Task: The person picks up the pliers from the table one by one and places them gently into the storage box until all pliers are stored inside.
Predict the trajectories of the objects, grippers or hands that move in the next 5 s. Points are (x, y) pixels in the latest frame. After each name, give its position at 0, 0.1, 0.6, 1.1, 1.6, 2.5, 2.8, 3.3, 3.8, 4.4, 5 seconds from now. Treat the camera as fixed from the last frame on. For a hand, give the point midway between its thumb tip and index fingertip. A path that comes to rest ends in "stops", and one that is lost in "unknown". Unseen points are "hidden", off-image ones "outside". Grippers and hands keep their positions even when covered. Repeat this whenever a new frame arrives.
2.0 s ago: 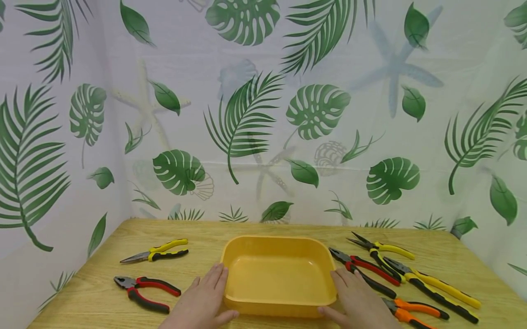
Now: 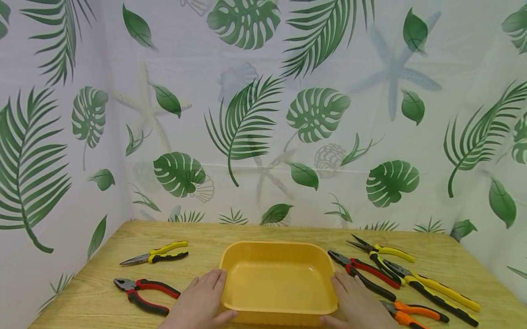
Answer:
left hand: (244, 282) (244, 282) (248, 289) (250, 298) unknown
right hand: (326, 286) (326, 286) (326, 286) (327, 286) (326, 286) (324, 278) (323, 275) (334, 279) (350, 286) (363, 292) (367, 297)

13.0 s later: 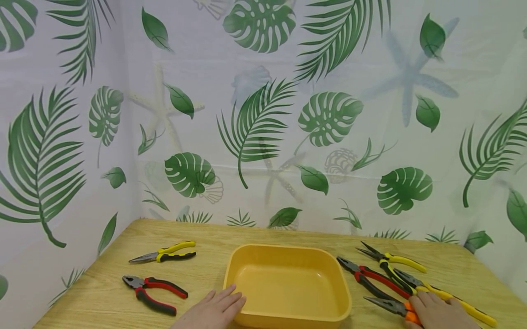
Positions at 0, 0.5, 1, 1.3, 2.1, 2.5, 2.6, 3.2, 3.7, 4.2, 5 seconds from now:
orange-handled needle-nose pliers: (411, 313) (410, 309) (411, 306) (411, 305) (404, 296) (396, 290) (394, 290) (384, 284) (375, 280) (368, 278) (354, 276)
right hand: (400, 303) (402, 302) (402, 299) (402, 297) (394, 289) (386, 281) (385, 280) (376, 275) (369, 275) (363, 274) (350, 271)

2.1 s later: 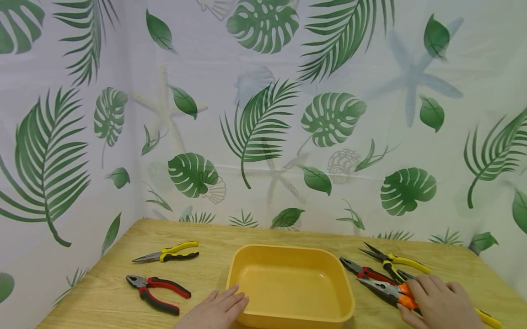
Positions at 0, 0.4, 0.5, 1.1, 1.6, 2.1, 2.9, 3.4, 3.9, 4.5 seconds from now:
orange-handled needle-nose pliers: (408, 297) (400, 292) (398, 291) (387, 285) (379, 281) (371, 279) (358, 277) (351, 275) (345, 276) (336, 276)
right hand: (398, 290) (389, 282) (389, 281) (379, 276) (373, 276) (367, 275) (353, 271) (348, 270) (342, 270) (335, 272)

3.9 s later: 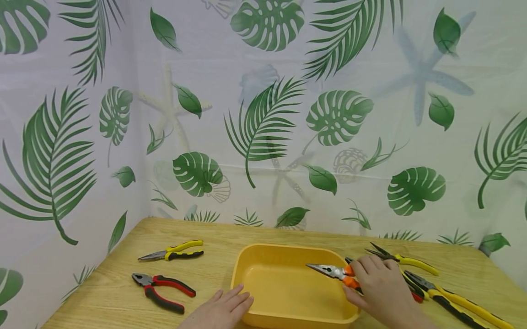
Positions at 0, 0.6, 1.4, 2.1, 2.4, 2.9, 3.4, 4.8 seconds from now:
orange-handled needle-nose pliers: (351, 277) (342, 277) (332, 278) (325, 280) (319, 280) (311, 281) (304, 282) (298, 292)
right hand: (348, 270) (340, 272) (332, 274) (326, 274) (321, 274) (312, 276) (307, 277) (303, 287)

